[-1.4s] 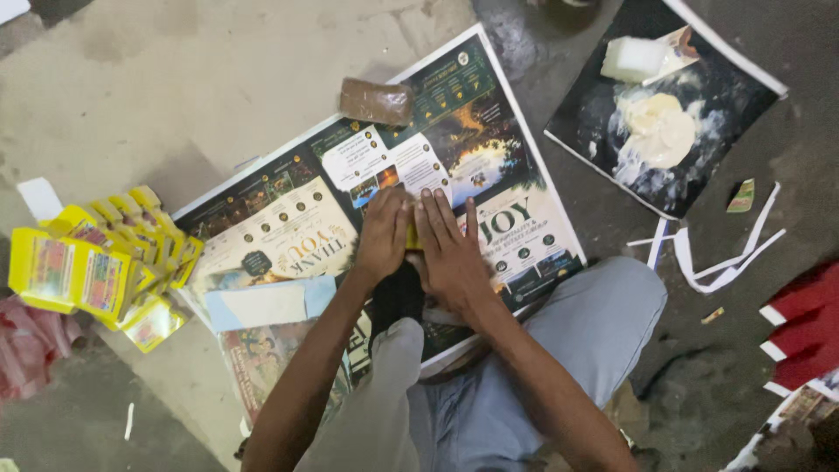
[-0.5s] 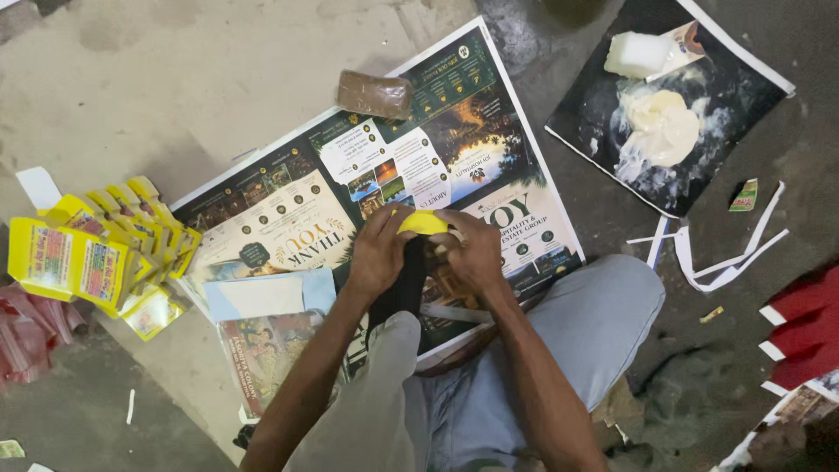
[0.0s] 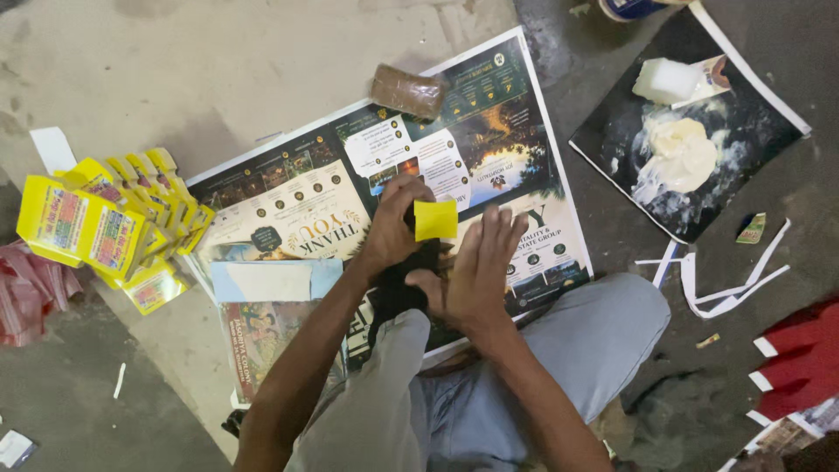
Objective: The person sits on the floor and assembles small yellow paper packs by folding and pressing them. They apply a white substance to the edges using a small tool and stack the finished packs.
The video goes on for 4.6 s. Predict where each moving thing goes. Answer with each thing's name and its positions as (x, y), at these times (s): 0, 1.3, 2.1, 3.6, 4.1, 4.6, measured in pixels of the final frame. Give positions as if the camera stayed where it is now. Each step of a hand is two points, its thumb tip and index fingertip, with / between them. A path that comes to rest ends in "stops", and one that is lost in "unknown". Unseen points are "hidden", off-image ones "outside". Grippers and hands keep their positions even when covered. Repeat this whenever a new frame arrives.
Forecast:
folded yellow paper pack: (435, 219) (429, 224) (415, 227) (439, 221) (439, 213) (443, 215)
left hand: (437, 228)/(429, 199) (404, 200)/(412, 199) (401, 240)/(407, 211) (443, 239)/(433, 208) (442, 232)/(429, 206) (435, 228)/(434, 204)
right hand: (411, 267)/(471, 209) (413, 256)/(469, 203) (422, 243)/(435, 188) (473, 165)/(478, 148) (486, 162)/(464, 153) (475, 186)/(471, 175)

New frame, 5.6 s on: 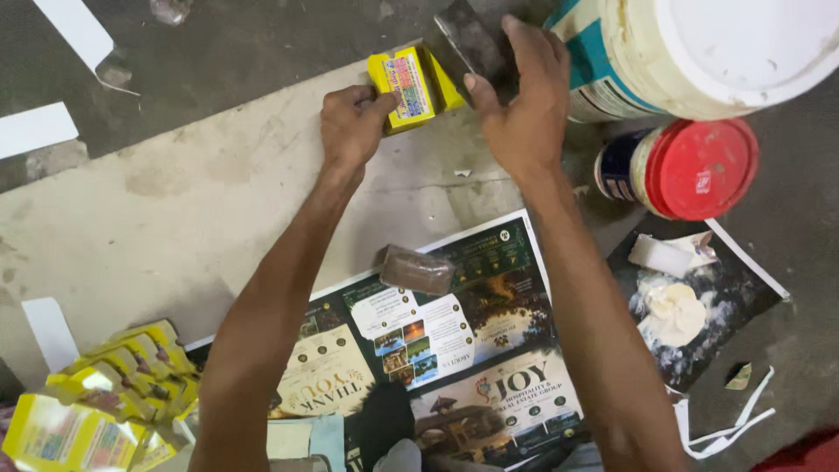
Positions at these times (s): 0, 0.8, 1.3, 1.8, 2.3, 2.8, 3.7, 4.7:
folded yellow paper pack: (404, 88) (412, 92) (448, 92) stops
dark rectangular block: (469, 42) (421, 62) (450, 68) stops
yellow pack blank with white back: (68, 439) (68, 439) (68, 439) (100, 410) (88, 411) (89, 421) (439, 367) (435, 376)
left hand: (400, 91)/(388, 91) (416, 101)/(362, 52) (351, 284)/(337, 275) (198, 363)/(149, 368) (154, 367)/(161, 342) (177, 376)/(180, 349) (254, 405)/(240, 395) (184, 436)/(184, 422)
right hand: (477, 87)/(509, 31) (432, 92)/(423, 43) (425, 344)/(422, 321) (455, 410)/(452, 386) (452, 388)/(451, 364) (453, 372)/(453, 349) (451, 338)/(450, 310) (444, 343)/(441, 313)

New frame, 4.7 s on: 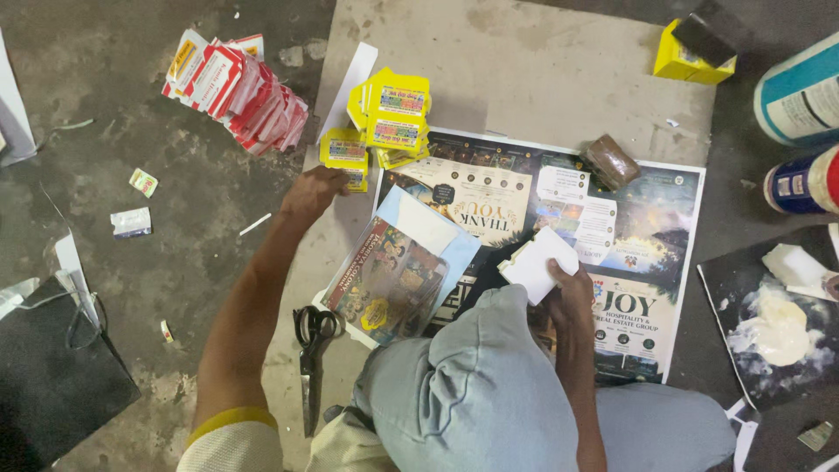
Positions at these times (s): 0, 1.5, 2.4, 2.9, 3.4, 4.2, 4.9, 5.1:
yellow pack blank with white back: (539, 265) (536, 262) (530, 262) (541, 264) (540, 263) (518, 259) (528, 224) (526, 228)
left hand: (347, 186)/(355, 176) (343, 186)/(349, 180) (348, 190)/(343, 171) (347, 185)/(356, 175) (350, 189)/(353, 176) (349, 215)/(351, 213) (485, 240)/(478, 210) (501, 241)/(519, 217)
right hand: (549, 258)/(553, 243) (547, 254)/(553, 240) (540, 250)/(549, 233) (551, 257)/(556, 239) (552, 258)/(558, 242) (526, 250)/(532, 236) (520, 254)/(533, 231) (538, 248)/(549, 228)

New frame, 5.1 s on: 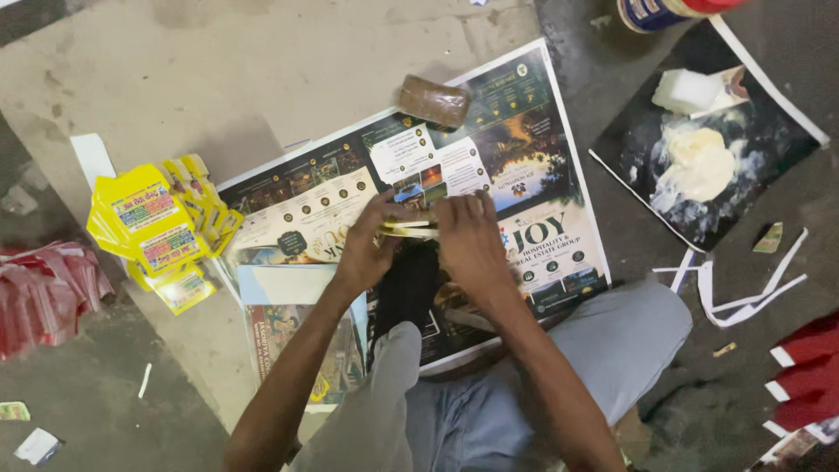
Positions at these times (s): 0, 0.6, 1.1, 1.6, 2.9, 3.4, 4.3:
yellow pack blank with white back: (410, 228) (422, 239) (443, 236) (421, 235) (431, 225) (414, 245) (410, 258)
left hand: (404, 233)/(403, 206) (409, 249)/(422, 225) (405, 229)/(415, 220) (388, 229)/(397, 205) (406, 242)/(386, 248) (408, 270)/(411, 266) (372, 279)/(382, 261)
right hand: (439, 228)/(437, 203) (438, 231)/(432, 201) (436, 232)/(434, 221) (439, 234)/(437, 221) (437, 242)/(443, 244) (411, 274)/(413, 259) (414, 263)/(409, 241)

